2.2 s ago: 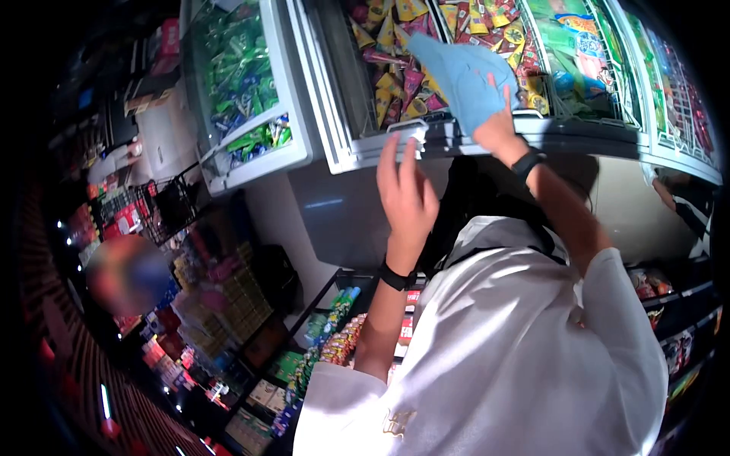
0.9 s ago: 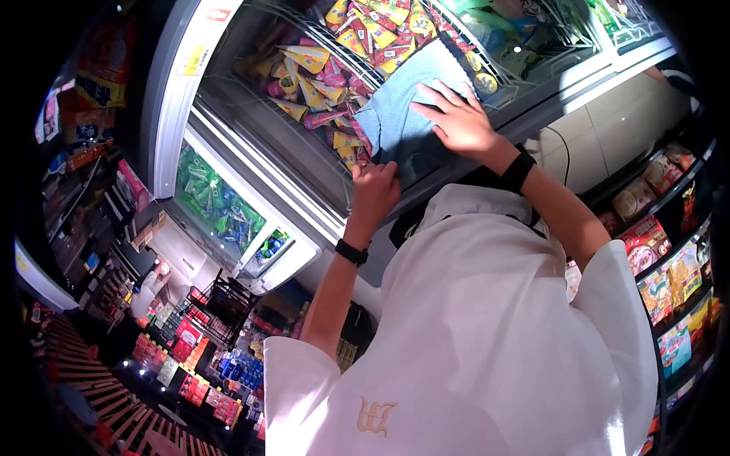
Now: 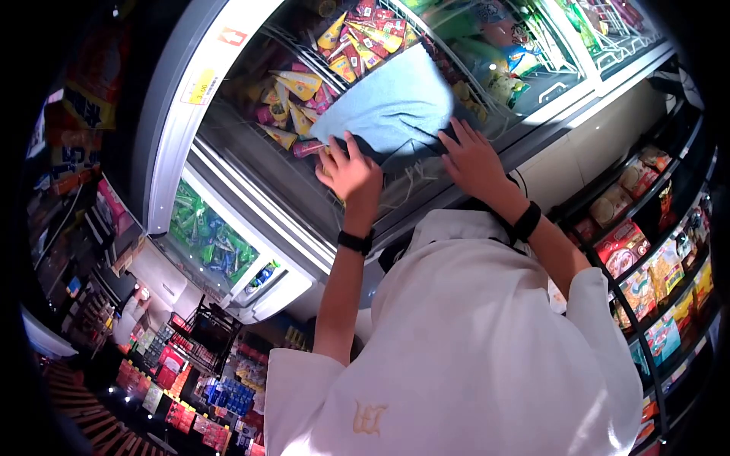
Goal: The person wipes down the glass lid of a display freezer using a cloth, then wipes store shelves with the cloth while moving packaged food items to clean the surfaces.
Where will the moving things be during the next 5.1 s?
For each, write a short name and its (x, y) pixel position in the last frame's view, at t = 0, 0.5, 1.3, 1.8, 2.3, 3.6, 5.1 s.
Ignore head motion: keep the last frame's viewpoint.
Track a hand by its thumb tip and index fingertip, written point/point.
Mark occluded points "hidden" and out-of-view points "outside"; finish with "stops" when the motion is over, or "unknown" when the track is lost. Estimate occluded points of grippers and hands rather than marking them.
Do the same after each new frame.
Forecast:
light blue cleaning cloth: (390, 108) (391, 91) (402, 97) (417, 117) (394, 122) (399, 134) (621, 70)
left hand: (361, 157)/(345, 133) (384, 128)/(369, 101) (423, 147)/(376, 105) (431, 180)/(392, 131) (420, 168)/(370, 139) (408, 156)/(377, 131) (613, 106)/(612, 85)
right hand: (448, 157)/(444, 134) (427, 103)/(435, 83) (430, 106)/(435, 77) (474, 138)/(466, 116) (435, 164)/(421, 138) (433, 161)/(424, 135) (633, 102)/(636, 87)

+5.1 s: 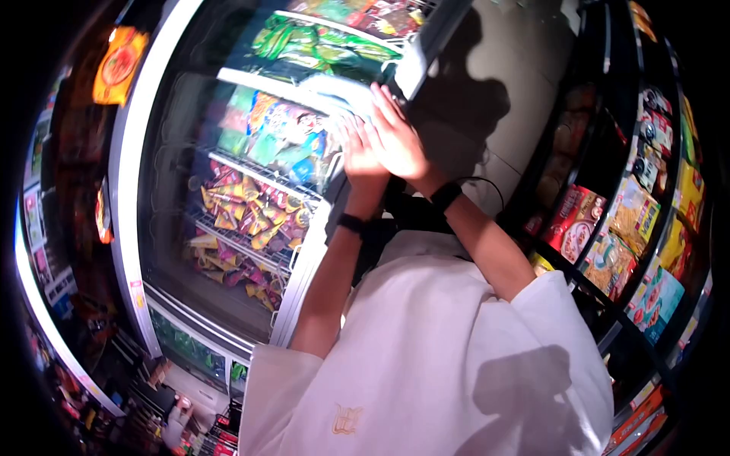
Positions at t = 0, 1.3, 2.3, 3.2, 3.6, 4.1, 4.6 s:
light blue cleaning cloth: (348, 100) outside outside outside outside outside outside
left hand: (380, 137)/(361, 120) (364, 40)/(321, 17) unknown
right hand: (368, 127)/(368, 102) outside outside outside outside outside outside

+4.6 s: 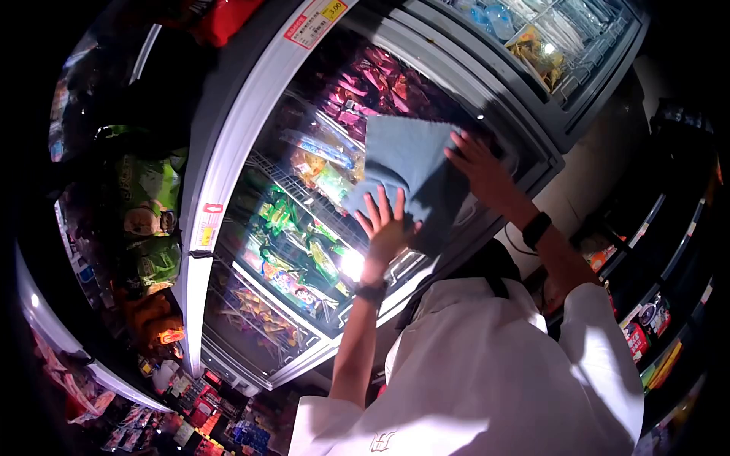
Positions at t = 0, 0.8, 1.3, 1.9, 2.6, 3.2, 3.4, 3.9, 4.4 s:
light blue cleaning cloth: (411, 173) (365, 104) (351, 105) (333, 103) (356, 234) (306, 290) (314, 300) (290, 279) (316, 274)
left hand: (419, 224)/(399, 189) (371, 142)/(337, 108) (356, 121)/(324, 99) (312, 105)/(296, 92) (355, 271)/(341, 249) (317, 305)/(301, 296) (322, 316)/(305, 306) (307, 292)/(284, 286) (331, 290)/(307, 278)
right hand: (465, 170)/(447, 148) (412, 88)/(400, 70) (364, 86)/(343, 74) (342, 88)/(333, 76) (386, 239)/(364, 227) (336, 309)/(318, 303) (342, 303)/(324, 304) (319, 298)/(307, 286) (337, 278)/(332, 264)

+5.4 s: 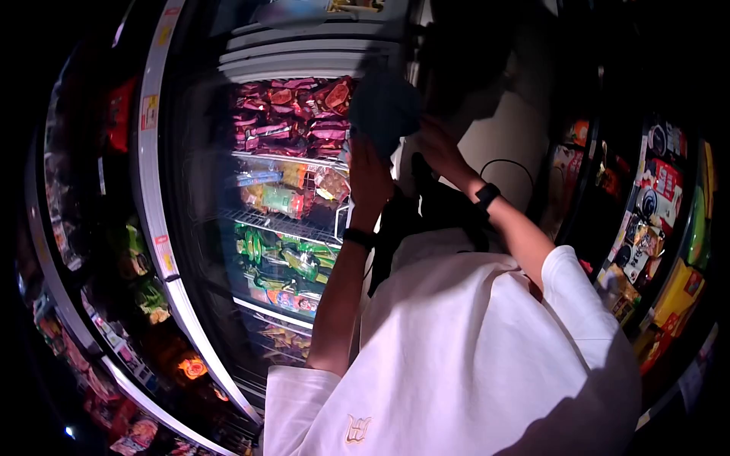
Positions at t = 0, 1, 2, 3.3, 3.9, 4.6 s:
light blue cleaning cloth: (383, 109) (381, 84) (591, 41) hidden hidden hidden
left hand: (388, 163)/(365, 136) (386, 142)/(370, 117) (570, 48)/(588, 36) unknown
right hand: (416, 139)/(416, 122) (383, 100)/(388, 81) (599, 67)/(592, 54) unknown

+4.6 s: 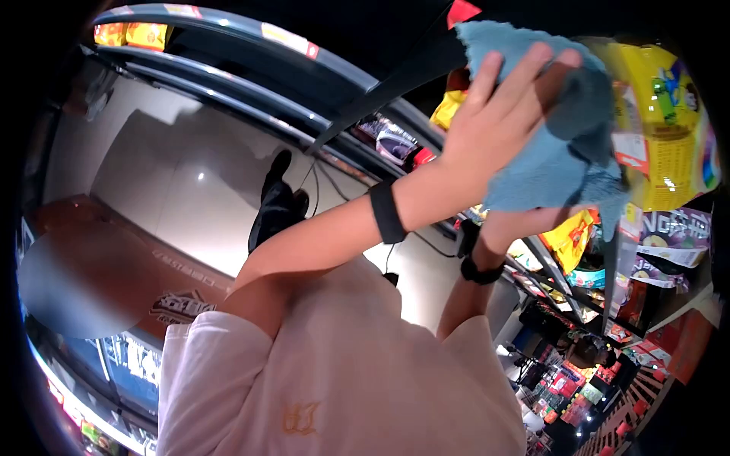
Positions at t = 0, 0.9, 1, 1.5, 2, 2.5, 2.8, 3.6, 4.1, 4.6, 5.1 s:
light blue cleaning cloth: (553, 128) (530, 66) (527, 65) (314, 57) (299, 11) (297, 4) (306, 4) (310, 3) outside outside (276, 67)
left hand: (540, 116)/(556, 84) (520, 51)/outside (509, 45)/outside (315, 56)/(268, 2) (290, 25)/(293, 6) (292, 18)/(306, 3) (298, 21)/(314, 10) (287, 20)/(297, 12) (292, 12)/outside outside (249, 99)/(269, 57)
right hand: (533, 161)/(590, 168) (546, 167)/(554, 164) (544, 148)/(581, 126) (371, 132)/(391, 77) (327, 35)/(332, 43) (332, 27)/(336, 13) (357, 16)/(361, 8) (354, 32)/(352, 25) (341, 20)/(333, 7) outside (268, 122)/(291, 95)

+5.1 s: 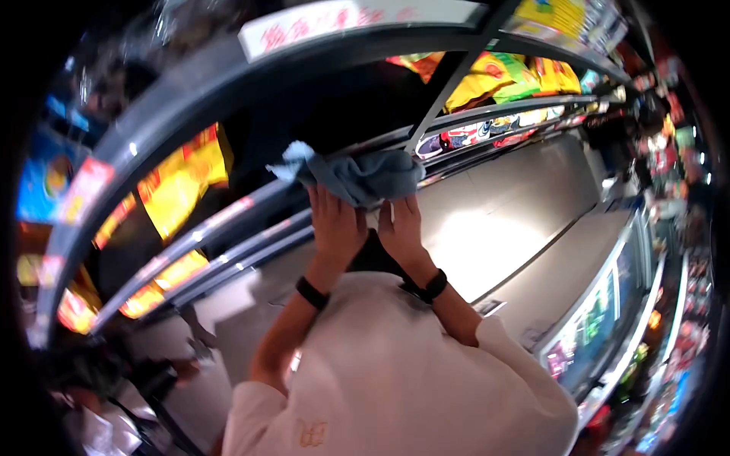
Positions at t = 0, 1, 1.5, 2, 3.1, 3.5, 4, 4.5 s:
light blue cleaning cloth: (354, 176) (442, 87) (456, 87) (433, 144) (564, 318) (565, 347) (561, 341) (569, 349)
left hand: (358, 208)/(346, 175) (446, 129)/(447, 91) (453, 122)/(465, 98) (439, 182)/(451, 163) (551, 326)/(564, 321) (557, 343)/(566, 342) (557, 334)/(560, 343) (571, 342)/(576, 353)
right hand: (386, 206)/(386, 179) (471, 83)/(450, 86) (499, 76)/(459, 69) (467, 151)/(435, 142) (572, 348)/(565, 332) (564, 373)/(557, 364) (566, 360)/(558, 353) (564, 362)/(559, 363)

